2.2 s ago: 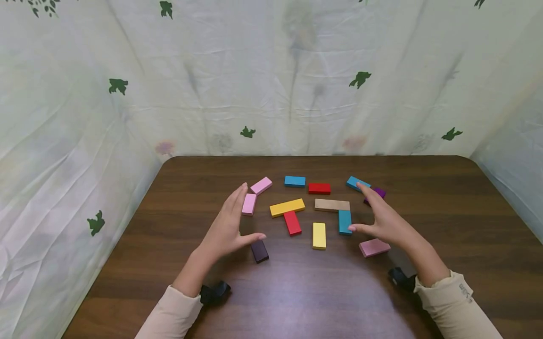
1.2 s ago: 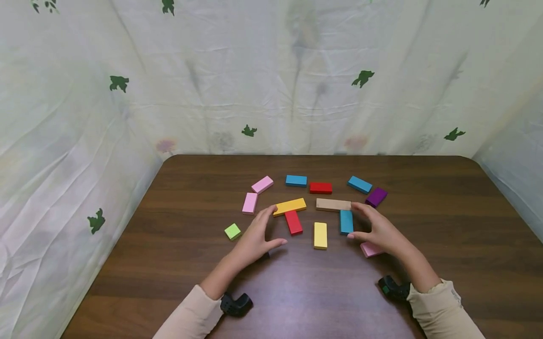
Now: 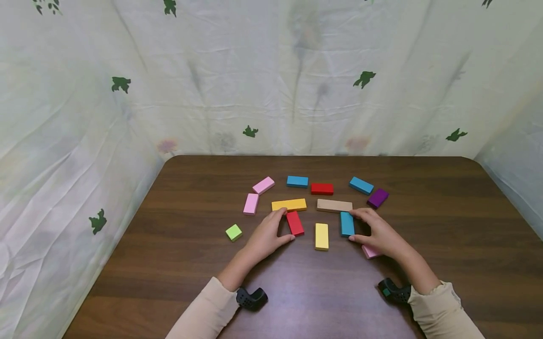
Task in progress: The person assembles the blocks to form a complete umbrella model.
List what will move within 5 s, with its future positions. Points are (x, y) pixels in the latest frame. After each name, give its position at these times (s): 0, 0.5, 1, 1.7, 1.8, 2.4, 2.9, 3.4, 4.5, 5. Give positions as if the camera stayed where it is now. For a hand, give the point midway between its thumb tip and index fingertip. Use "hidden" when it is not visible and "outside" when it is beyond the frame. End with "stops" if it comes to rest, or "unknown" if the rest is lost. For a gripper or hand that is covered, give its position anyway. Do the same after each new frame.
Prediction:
red block: (295, 223) (296, 226) (295, 225) (303, 237) (304, 241) (309, 265) (313, 283) (315, 290) (320, 288) (321, 289)
blue block: (347, 224) (347, 226) (347, 225) (345, 232) (343, 235) (337, 250) (333, 259) (331, 263) (323, 257) (322, 257)
left hand: (283, 222) (285, 226) (285, 226) (292, 239) (293, 241) (300, 265) (303, 282) (306, 288) (311, 287) (312, 285)
right hand: (341, 224) (340, 225) (340, 225) (337, 233) (336, 235) (329, 250) (324, 259) (323, 261) (314, 258) (311, 262)

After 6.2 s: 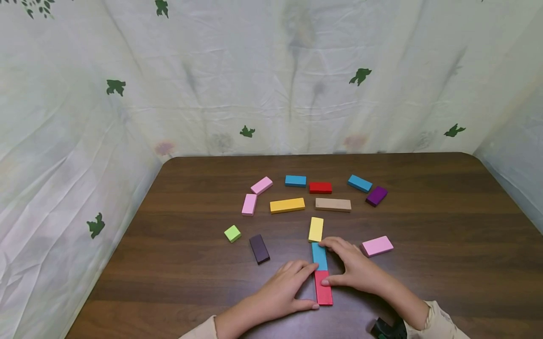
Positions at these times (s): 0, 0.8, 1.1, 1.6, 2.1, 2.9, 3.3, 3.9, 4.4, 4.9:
red block: (323, 288) (323, 288) (323, 287) (323, 287) (323, 287) (323, 287) (323, 287) (322, 286) (320, 283) (319, 278)
left hand: (312, 284) (312, 283) (308, 273) (299, 234) (302, 227) stops

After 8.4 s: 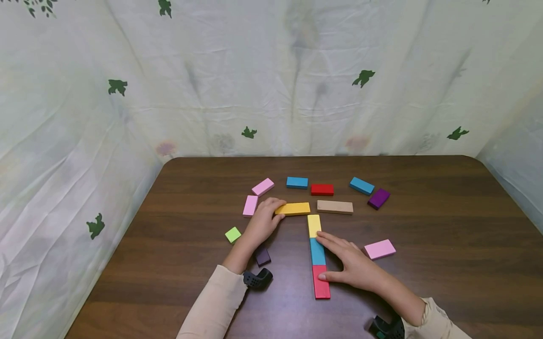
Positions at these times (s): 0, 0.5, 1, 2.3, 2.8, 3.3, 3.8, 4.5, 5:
left hand: (278, 208) (280, 211) (283, 210) (302, 228) stops

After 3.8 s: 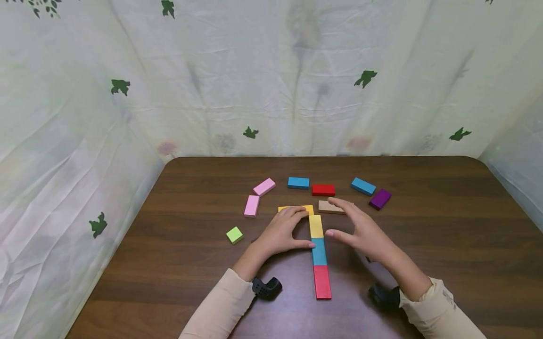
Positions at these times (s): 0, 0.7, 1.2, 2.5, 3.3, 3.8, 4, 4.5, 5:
right hand: (319, 216) (329, 200) (334, 204) (331, 206) stops

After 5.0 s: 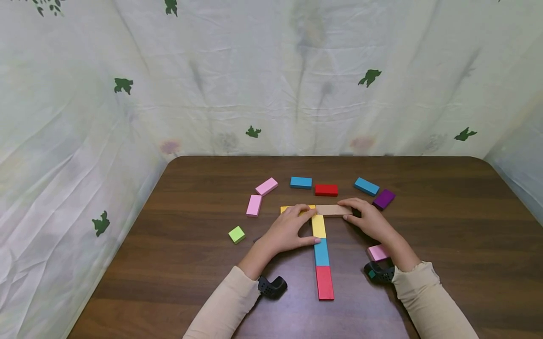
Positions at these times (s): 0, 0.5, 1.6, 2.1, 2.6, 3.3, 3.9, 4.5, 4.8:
bright purple block: (384, 199) (384, 199) (384, 199) (384, 199) (384, 198) (382, 194) (372, 190) (357, 196) (359, 201)
right hand: (332, 209) (332, 209) (367, 189) (376, 193) (375, 198) (374, 193) (363, 192) (350, 197) (351, 200)

